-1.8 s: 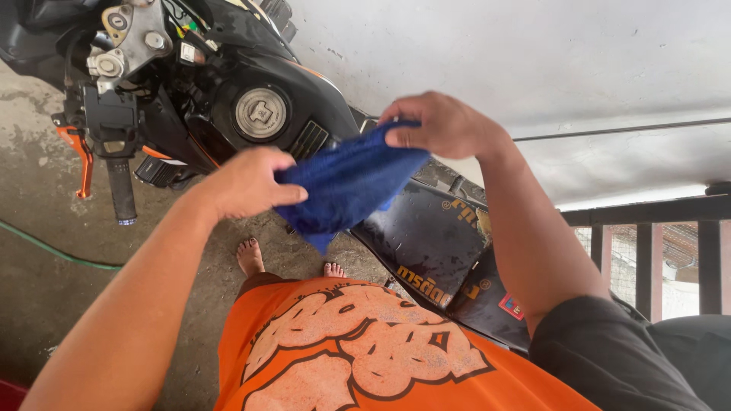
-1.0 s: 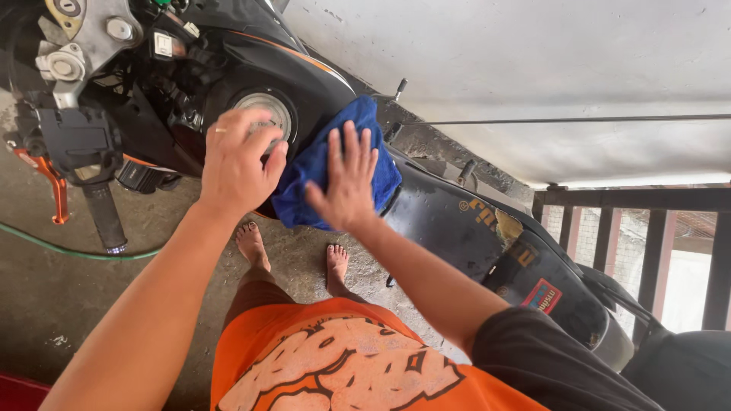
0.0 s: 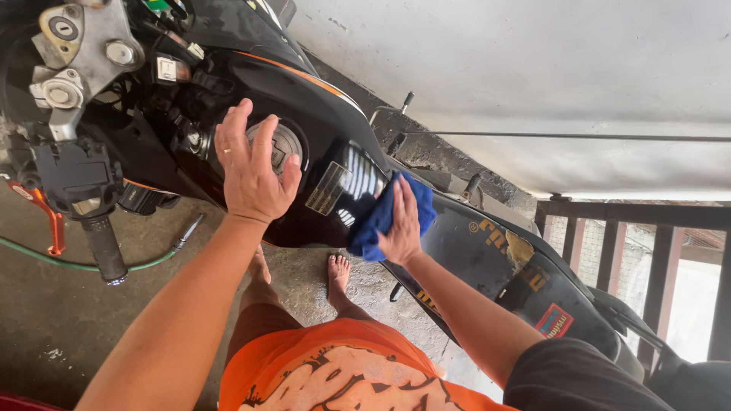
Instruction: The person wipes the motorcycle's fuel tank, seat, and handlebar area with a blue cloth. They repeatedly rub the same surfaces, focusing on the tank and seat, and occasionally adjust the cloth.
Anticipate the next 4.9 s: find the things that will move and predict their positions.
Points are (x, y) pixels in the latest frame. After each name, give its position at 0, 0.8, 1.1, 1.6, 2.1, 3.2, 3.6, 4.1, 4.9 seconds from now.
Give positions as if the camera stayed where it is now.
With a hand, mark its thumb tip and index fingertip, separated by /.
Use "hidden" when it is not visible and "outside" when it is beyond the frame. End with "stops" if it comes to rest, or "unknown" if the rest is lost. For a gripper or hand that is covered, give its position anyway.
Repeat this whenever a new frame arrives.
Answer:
blue cloth: (392, 217) (402, 181) (331, 57) (377, 116) (372, 193) (337, 173) (329, 168) (267, 156) (267, 227)
left hand: (295, 155)/(271, 118) (296, 149)/(272, 110) (297, 148)/(270, 107) (292, 150)/(266, 108) (287, 153)/(254, 108) (271, 154)/(245, 114) (283, 237)/(257, 201) (314, 163)/(267, 118) (293, 224)/(239, 219)
right hand: (369, 225)/(395, 176) (375, 153)/(372, 136) (322, 82)/(332, 53) (366, 140)/(348, 96) (359, 200)/(380, 142) (315, 225)/(299, 183) (294, 226)/(273, 181) (346, 163)/(347, 139) (333, 166)/(341, 138)

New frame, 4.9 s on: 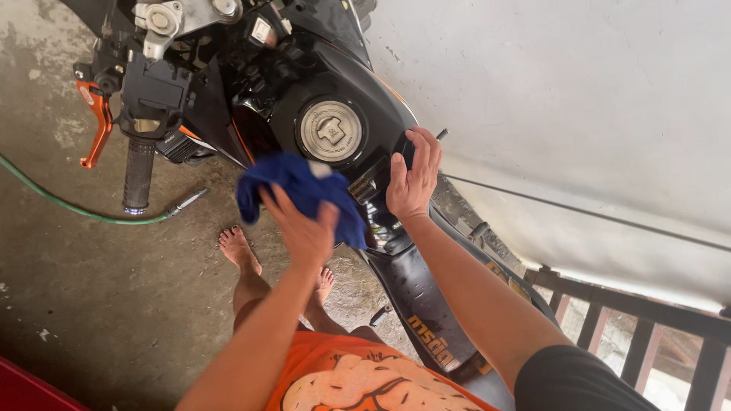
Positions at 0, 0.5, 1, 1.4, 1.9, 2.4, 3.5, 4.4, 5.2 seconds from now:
blue cloth: (300, 200) (320, 207) (291, 152) (341, 119) (425, 240) (410, 164) (420, 99) (410, 109) (420, 90)
left hand: (329, 203)/(274, 185) (361, 224)/(322, 191) (318, 175)/(295, 146) (390, 112)/(379, 87) (422, 269)/(449, 255) (401, 228)/(427, 173) (414, 99)/(413, 68) (451, 96)/(445, 77) (447, 98)/(435, 52)
right hand: (397, 151)/(409, 130) (389, 153)/(402, 126) (392, 153)/(404, 126) (437, 152)/(445, 129) (506, 276)/(503, 268) (484, 265)/(488, 254) (387, 90)/(410, 77) (395, 96)/(410, 65) (416, 106)/(420, 76)

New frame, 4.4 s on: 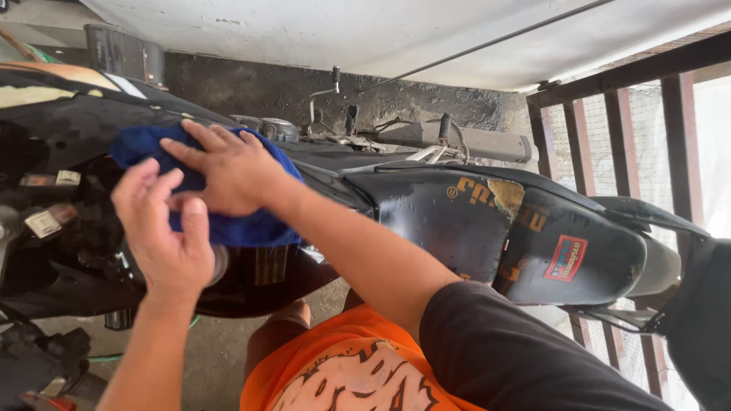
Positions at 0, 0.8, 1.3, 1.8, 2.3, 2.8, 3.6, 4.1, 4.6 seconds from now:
blue cloth: (211, 183) (210, 139) (166, 127) (132, 145) (170, 184) (257, 246) (174, 302) (200, 316) (185, 306)
left hand: (199, 198)/(178, 176) (209, 183)/(149, 148) (193, 190)/(125, 158) (173, 225)/(85, 187) (102, 265)/(31, 227) (133, 372)/(105, 354) (143, 279)/(88, 290) (232, 292)/(141, 317) (207, 283)/(142, 294)
right hand: (178, 198)/(166, 141) (220, 161)/(197, 121) (158, 146)/(134, 130) (136, 203)/(104, 185) (175, 224)/(152, 201) (257, 284)/(211, 266) (191, 285)/(175, 261) (168, 233)/(154, 197) (178, 237)/(160, 200)

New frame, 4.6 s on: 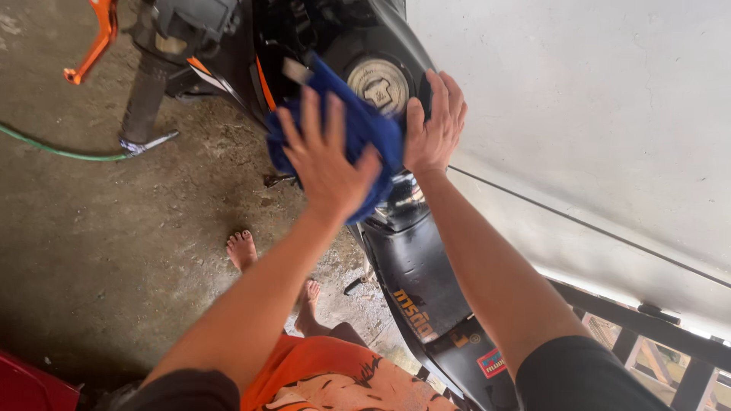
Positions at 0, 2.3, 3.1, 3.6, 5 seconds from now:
blue cloth: (336, 143) (421, 151) (400, 138) (358, 123) (361, 158)
left hand: (373, 147)/(331, 102) (448, 142)/(454, 119) (443, 126)/(415, 88) (363, 100)/(298, 63) (407, 163)/(365, 136)
right hand: (411, 101)/(429, 73) (441, 271)/(457, 248) (445, 275)/(460, 253) (444, 273)/(461, 250) (444, 261)/(459, 238)

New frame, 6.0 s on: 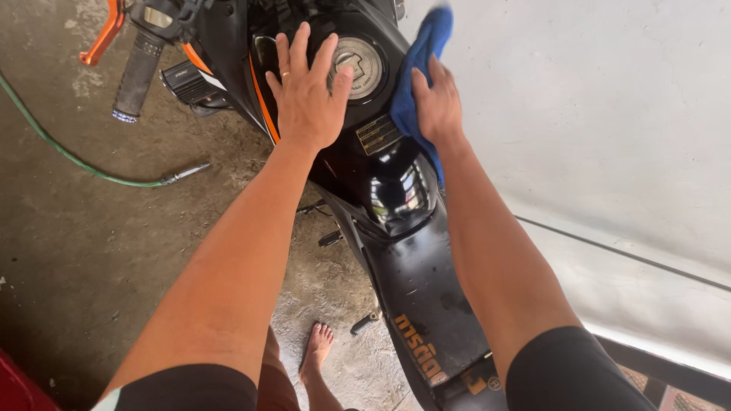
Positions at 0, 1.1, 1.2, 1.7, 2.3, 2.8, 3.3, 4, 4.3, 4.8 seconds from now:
blue cloth: (419, 91) (409, 122) (403, 111) (400, 105) (375, 17) (357, 16) (355, 13) outside (379, 16) outside
left hand: (351, 75)/(336, 37) (338, 68)/(324, 42) (339, 72)/(318, 41) (345, 74)/(321, 34) (349, 62)/(330, 34) (339, 48)/(301, 13) (355, 70)/(314, 13) (352, 67)/(314, 12) (368, 71)/(322, 8) (365, 75)/(327, 15)
right hand: (410, 67)/(434, 40) (377, 151)/(399, 107) (379, 91)/(408, 56) (371, 141)/(383, 90) (340, 30)/outside (294, 30)/outside (293, 35)/outside (285, 14)/outside (359, 81)/(375, 35) (330, 3)/outside

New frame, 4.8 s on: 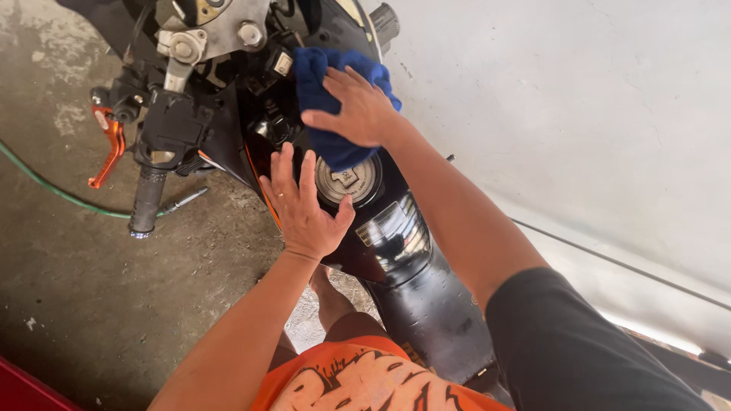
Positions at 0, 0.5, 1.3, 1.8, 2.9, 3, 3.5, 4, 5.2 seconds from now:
blue cloth: (343, 103) (381, 112) (393, 193) (414, 188) (446, 198) (435, 183) (435, 170) (388, 88) (432, 258)
left hand: (350, 195)/(311, 154) (354, 196)/(334, 156) (349, 194)/(333, 158) (343, 187)/(329, 154) (417, 153)/(411, 113) (421, 152)/(416, 109) (425, 145)/(414, 100) (426, 141)/(405, 91) (410, 158)/(394, 105)
right hand: (312, 122)/(334, 82) (382, 123)/(387, 103) (354, 245)/(371, 207) (374, 172)/(405, 147) (435, 207)/(444, 177) (425, 181)/(434, 153) (441, 184)/(432, 169) (360, 97)/(355, 73) (430, 259)/(440, 239)

